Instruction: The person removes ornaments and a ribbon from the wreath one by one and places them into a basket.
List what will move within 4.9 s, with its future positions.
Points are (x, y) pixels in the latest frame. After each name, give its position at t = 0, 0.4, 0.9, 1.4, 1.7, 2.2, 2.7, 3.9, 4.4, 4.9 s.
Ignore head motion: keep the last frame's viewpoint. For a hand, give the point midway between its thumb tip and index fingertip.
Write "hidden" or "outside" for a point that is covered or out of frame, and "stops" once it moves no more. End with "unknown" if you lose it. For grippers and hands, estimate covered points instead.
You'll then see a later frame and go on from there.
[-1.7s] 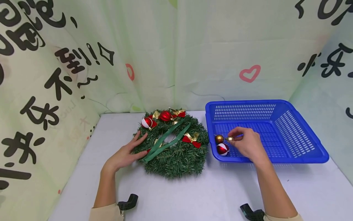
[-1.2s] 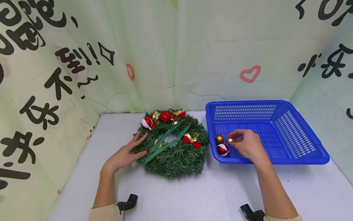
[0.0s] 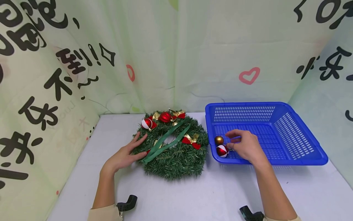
right hand: (229, 140) (228, 136) (218, 130) (193, 126) (181, 121) (175, 117) (177, 120) (179, 123) stops

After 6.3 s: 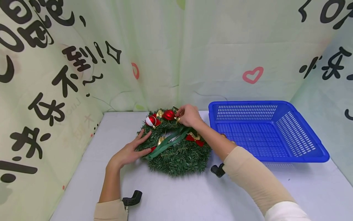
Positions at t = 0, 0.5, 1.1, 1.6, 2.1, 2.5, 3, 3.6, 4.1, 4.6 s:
small pale gold ball ornament: (179, 120) (182, 116) (184, 115) (190, 117) (201, 119) (215, 121) (227, 126) (237, 131) (242, 135) (240, 143)
right hand: (184, 118) (185, 116) (188, 115) (193, 117) (204, 119) (218, 121) (230, 125) (241, 130) (245, 133) (242, 143)

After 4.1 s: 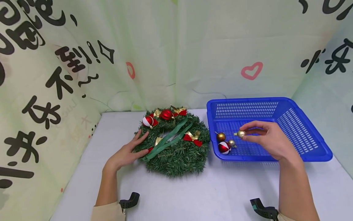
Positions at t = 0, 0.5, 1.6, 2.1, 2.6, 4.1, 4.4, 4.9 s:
small pale gold ball ornament: (241, 134) (239, 143) (235, 154) (235, 154) (235, 154) hidden hidden hidden
right hand: (244, 132) (241, 142) (240, 148) (239, 146) (234, 141) (191, 119) (180, 113) (175, 108)

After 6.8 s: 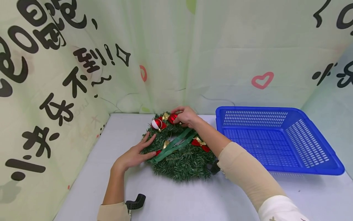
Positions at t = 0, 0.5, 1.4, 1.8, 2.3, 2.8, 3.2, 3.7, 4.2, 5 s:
shiny red ball ornament: (174, 118) (174, 118) (177, 117) (177, 118) (181, 118) (187, 120) (194, 120) (206, 123) (218, 126) (234, 131)
right hand: (177, 117) (177, 117) (180, 114) (182, 115) (185, 116) (191, 117) (199, 117) (210, 119) (223, 122) (237, 128)

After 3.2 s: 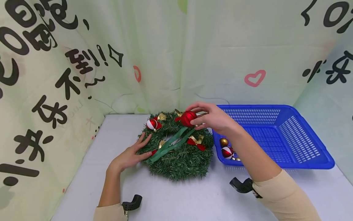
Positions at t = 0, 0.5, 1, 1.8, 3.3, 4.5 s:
shiny red ball ornament: (189, 119) (200, 121) (212, 124) (228, 129) (242, 146) (244, 152)
right hand: (193, 116) (204, 118) (217, 121) (231, 126) (243, 144) (246, 151)

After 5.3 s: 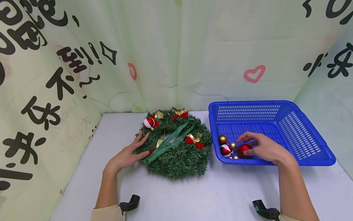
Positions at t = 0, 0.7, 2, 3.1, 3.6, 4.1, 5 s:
right hand: (243, 148) (242, 147) (233, 126) (199, 115) (187, 112) (175, 110) (160, 112)

